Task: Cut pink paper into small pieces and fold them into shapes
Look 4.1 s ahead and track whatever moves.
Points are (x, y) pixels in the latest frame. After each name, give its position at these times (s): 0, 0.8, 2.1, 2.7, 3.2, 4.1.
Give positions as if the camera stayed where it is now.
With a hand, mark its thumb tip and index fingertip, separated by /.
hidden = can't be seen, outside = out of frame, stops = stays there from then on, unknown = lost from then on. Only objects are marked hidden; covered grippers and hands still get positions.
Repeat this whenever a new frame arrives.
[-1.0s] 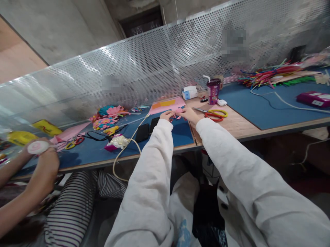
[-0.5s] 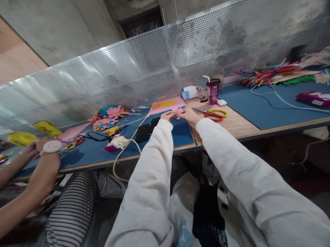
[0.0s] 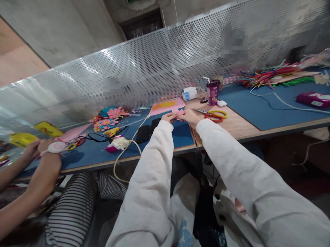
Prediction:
left hand: (178, 114)/(177, 114) (177, 115)/(175, 116) (176, 114)/(175, 114) (172, 111)/(173, 113) (174, 115)/(175, 112) (176, 114)/(173, 113)
right hand: (176, 118)/(180, 120) (175, 117)/(179, 120) (179, 116)/(178, 117) (179, 115)/(175, 113) (178, 115)/(177, 116) (179, 114)/(177, 116)

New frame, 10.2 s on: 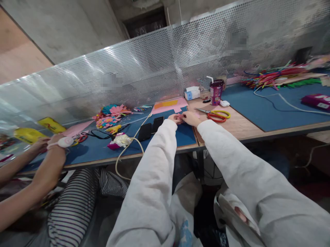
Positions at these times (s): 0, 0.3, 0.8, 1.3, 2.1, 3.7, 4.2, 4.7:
right hand: (182, 118)/(180, 119) (181, 117)/(180, 119) (183, 115)/(182, 117) (183, 115)/(181, 116) (180, 113)/(179, 113) stops

